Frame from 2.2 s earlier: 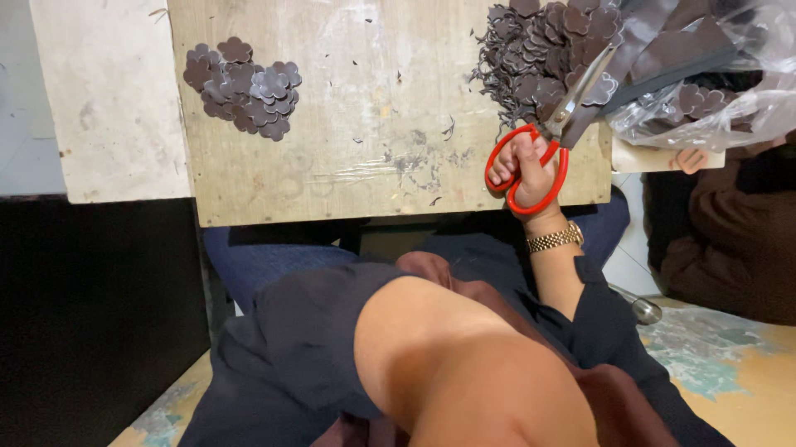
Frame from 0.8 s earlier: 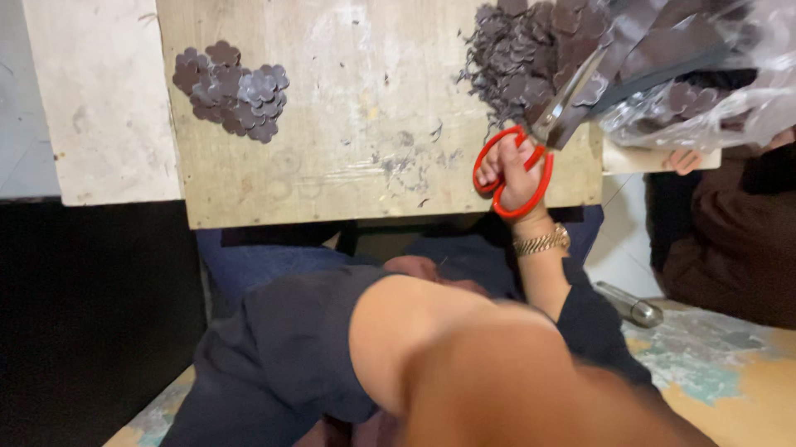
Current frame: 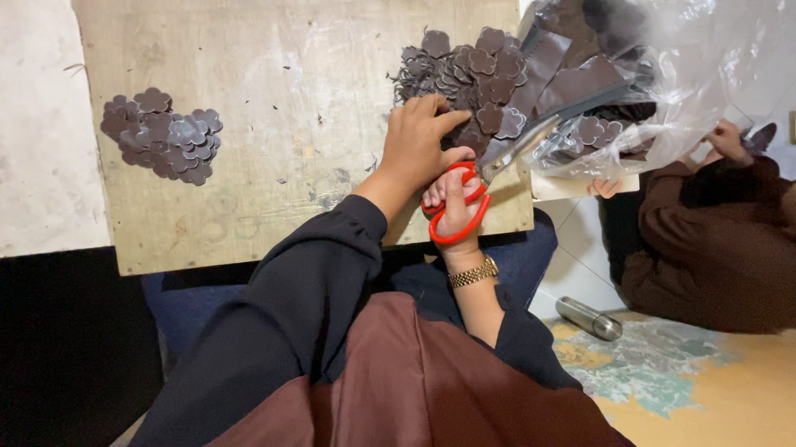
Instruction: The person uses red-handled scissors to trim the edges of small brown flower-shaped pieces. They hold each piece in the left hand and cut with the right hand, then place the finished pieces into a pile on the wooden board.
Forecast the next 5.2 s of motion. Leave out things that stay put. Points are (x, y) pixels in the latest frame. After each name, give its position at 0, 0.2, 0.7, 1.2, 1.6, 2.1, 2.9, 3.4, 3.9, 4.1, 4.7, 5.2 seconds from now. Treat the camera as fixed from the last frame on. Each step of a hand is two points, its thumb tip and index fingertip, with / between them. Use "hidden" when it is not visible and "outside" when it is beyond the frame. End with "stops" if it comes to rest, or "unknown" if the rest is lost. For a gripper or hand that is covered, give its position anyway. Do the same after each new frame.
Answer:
red-handled scissors: (486, 170) (482, 170) (477, 170) (473, 168) (472, 168) (470, 165) (472, 159) (469, 159) (478, 177) (506, 183) (495, 181) (491, 186)
brown flower-shaped piece: hidden hidden hidden (373, 120) (296, 149) (371, 121) (347, 104) (248, 116) (261, 209) (216, 195) (215, 186) (210, 185)
left hand: (478, 152)/(477, 106) (465, 115)/(458, 109) (454, 128)/(437, 88) (376, 134)/(371, 141) (308, 149)/(290, 150) (372, 119)/(360, 92) (351, 100)/(343, 87) (247, 113)/(245, 106) (252, 217)/(253, 202) (220, 205)/(216, 198) (216, 193)/(210, 183) (208, 193)/(202, 185)
right hand: (455, 161)/(448, 182) (446, 165)/(442, 186) (439, 160)/(437, 176) (436, 161)/(434, 175) (437, 161)/(437, 177) (436, 156)/(437, 177) (436, 153)/(436, 177) (436, 155)/(436, 175) (436, 169)/(436, 185) (464, 172)/(458, 187) (456, 161)/(456, 174) (448, 168)/(447, 191)

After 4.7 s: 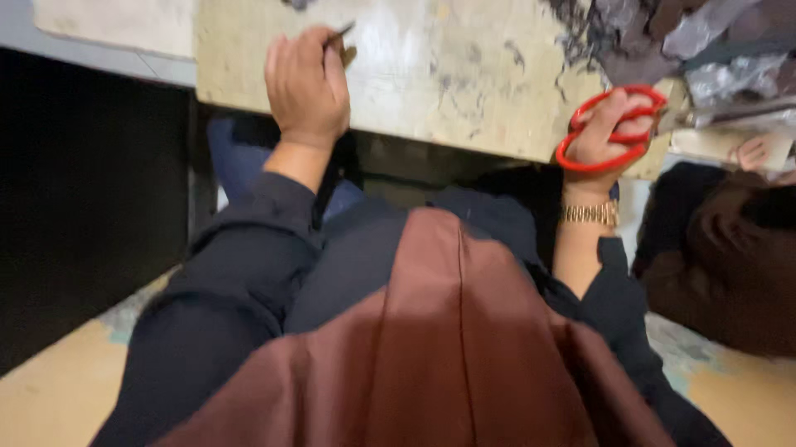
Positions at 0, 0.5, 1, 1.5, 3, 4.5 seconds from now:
red-handled scissors: (659, 119) (651, 124) (649, 115) (634, 117) (626, 123) (598, 114)
brown flower-shaped piece: (340, 34) (332, 32) (331, 25) (324, 28) (332, 28) (301, 26)
left hand: (337, 43)/(335, 27) (326, 42)/(324, 28) (327, 33)/(325, 21) (323, 34)/(319, 23) (327, 34)/(326, 21) (304, 25)/(299, 11)
right hand: (620, 83)/(609, 101) (607, 89)/(588, 119) (604, 80)/(586, 106) (594, 82)/(580, 101) (587, 80)/(574, 104) (557, 84)/(549, 103)

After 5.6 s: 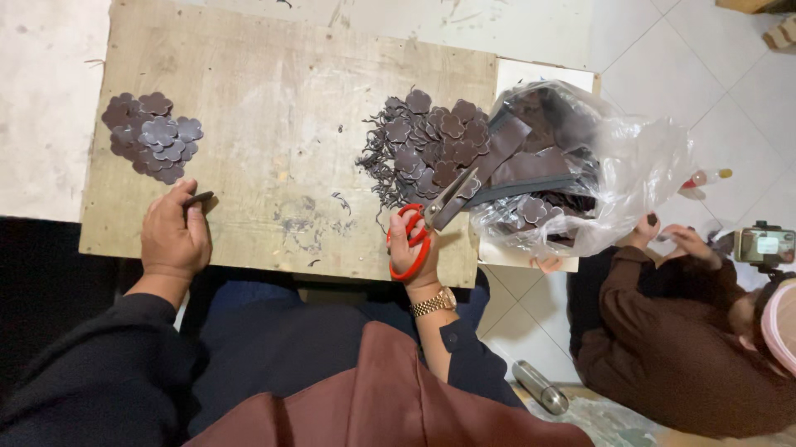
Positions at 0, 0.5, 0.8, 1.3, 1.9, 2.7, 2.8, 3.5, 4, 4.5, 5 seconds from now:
red-handled scissors: (432, 214) (454, 211) (478, 210) (477, 200) (484, 197) (494, 202) (497, 202) (521, 222) (515, 222) (501, 220) (508, 225)
brown flower-shaped piece: (198, 199) (216, 197) (234, 188) (234, 186) (238, 186) (237, 188) (235, 185) (136, 173) (108, 183) (101, 182) (105, 191)
left hand: (199, 197)/(195, 177) (216, 196)/(217, 178) (233, 184)/(232, 172) (236, 183)/(232, 171) (239, 184)/(233, 169) (245, 183)/(232, 171) (239, 181)/(231, 170) (134, 160)/(99, 148) (105, 166)/(85, 168) (95, 159)/(62, 150) (100, 173)/(88, 175)
right hand: (392, 211)/(395, 228) (413, 202)/(414, 221) (437, 199)/(437, 217) (437, 186)/(435, 208) (440, 183)/(439, 203) (453, 182)/(452, 199) (452, 183)/(452, 202) (482, 196)/(477, 211) (475, 196)/(467, 212) (459, 199)/(455, 215) (462, 202)/(462, 218)

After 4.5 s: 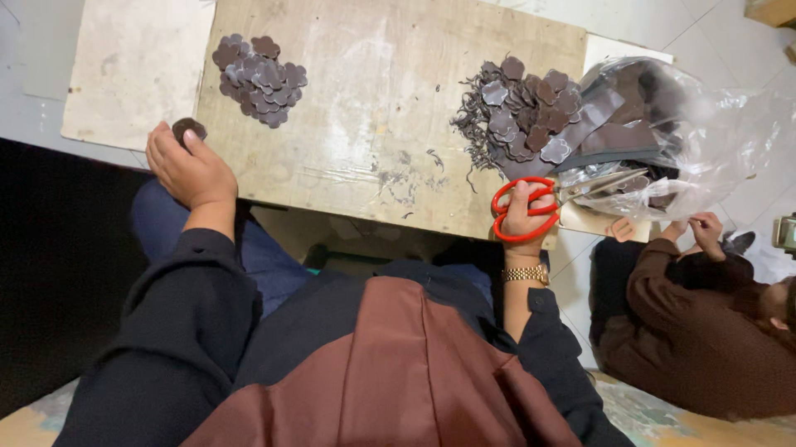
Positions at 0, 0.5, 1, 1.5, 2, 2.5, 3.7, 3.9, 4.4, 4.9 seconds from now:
red-handled scissors: (562, 195) (568, 200) (570, 198) (568, 197) (573, 198) (519, 167) (465, 192) (465, 197) stops
brown flower-shaped piece: (188, 132) (189, 141) (189, 142) (260, 145) (284, 120) (428, 121) (459, 127) (457, 133) stops
left hand: (187, 108)/(156, 96) (189, 123)/(175, 124) (183, 117)/(172, 122) (263, 135)/(261, 128) (289, 121)/(287, 112) (426, 132)/(429, 118) (455, 142)/(450, 142) (455, 146)/(449, 143) (453, 153)/(448, 146) (456, 151)/(446, 134)
right hand: (522, 173)/(515, 190) (524, 177)/(521, 193) (524, 175)/(523, 191) (524, 173)/(517, 189) (537, 191)/(546, 198) (490, 196)/(498, 186) (469, 243)/(435, 192) (474, 249)/(433, 194) (477, 244)/(429, 201) (476, 245)/(429, 226)

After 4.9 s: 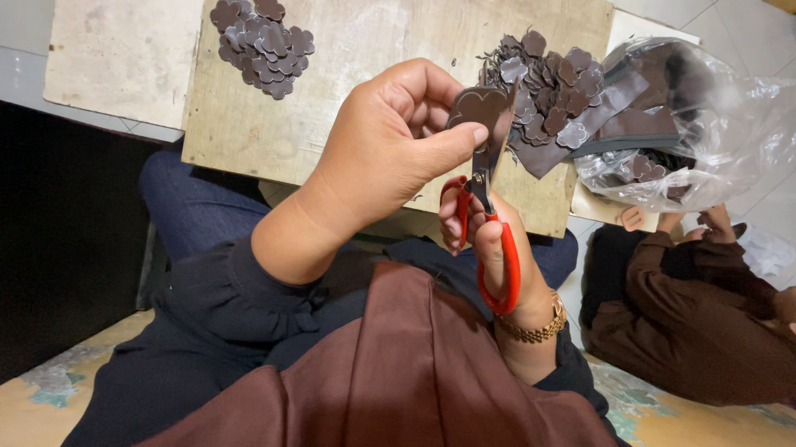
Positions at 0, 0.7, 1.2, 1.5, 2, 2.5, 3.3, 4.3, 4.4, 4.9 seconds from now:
red-handled scissors: (480, 180) (472, 182) (470, 183) (472, 190) (475, 192) (472, 185) (467, 186) stops
brown flower-shaped piece: (479, 115) (472, 124) (470, 126) (468, 137) (468, 141) (467, 144) (465, 151) (459, 146) stops
left hand: (479, 131)/(469, 111) (468, 138)/(463, 110) (469, 135)/(458, 117) (468, 141)/(456, 138) (467, 146)/(461, 146) (464, 150)/(454, 156) (466, 154)/(450, 160) (462, 152)/(450, 156) (460, 148)/(451, 153) (454, 141)/(441, 153)
right hand: (497, 231)/(441, 208) (500, 230)/(434, 218) (490, 226)/(434, 215) (498, 241)/(442, 230) (496, 244)/(426, 204) (495, 233)/(429, 207) (480, 219)/(434, 219) (476, 215)/(440, 218) stops

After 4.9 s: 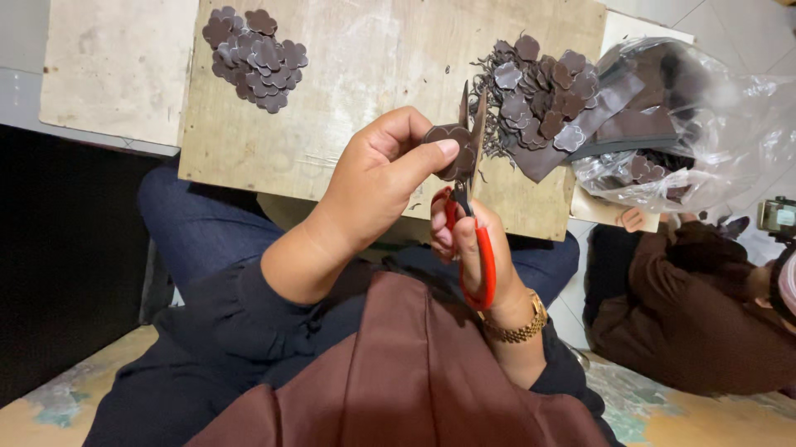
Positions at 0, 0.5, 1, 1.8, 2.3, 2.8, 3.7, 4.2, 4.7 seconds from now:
brown flower-shaped piece: (449, 151) (443, 149) (428, 139) (426, 132) (434, 138) (434, 136) (424, 132) (425, 130) (424, 125)
left hand: (448, 148)/(436, 160) (442, 144)/(435, 153) (430, 131)/(420, 144) (434, 131)/(430, 139) (438, 135)/(437, 142) (441, 134)/(441, 137) (430, 139)/(425, 123) (431, 138)/(422, 120) (426, 131)/(415, 113)
right hand: (470, 220)/(437, 226) (464, 217)/(434, 226) (455, 217)/(436, 230) (456, 222)/(419, 209) (457, 222)/(420, 218) (461, 215)/(425, 226) (451, 223)/(426, 225) (454, 221)/(432, 228) (453, 219)/(432, 231)

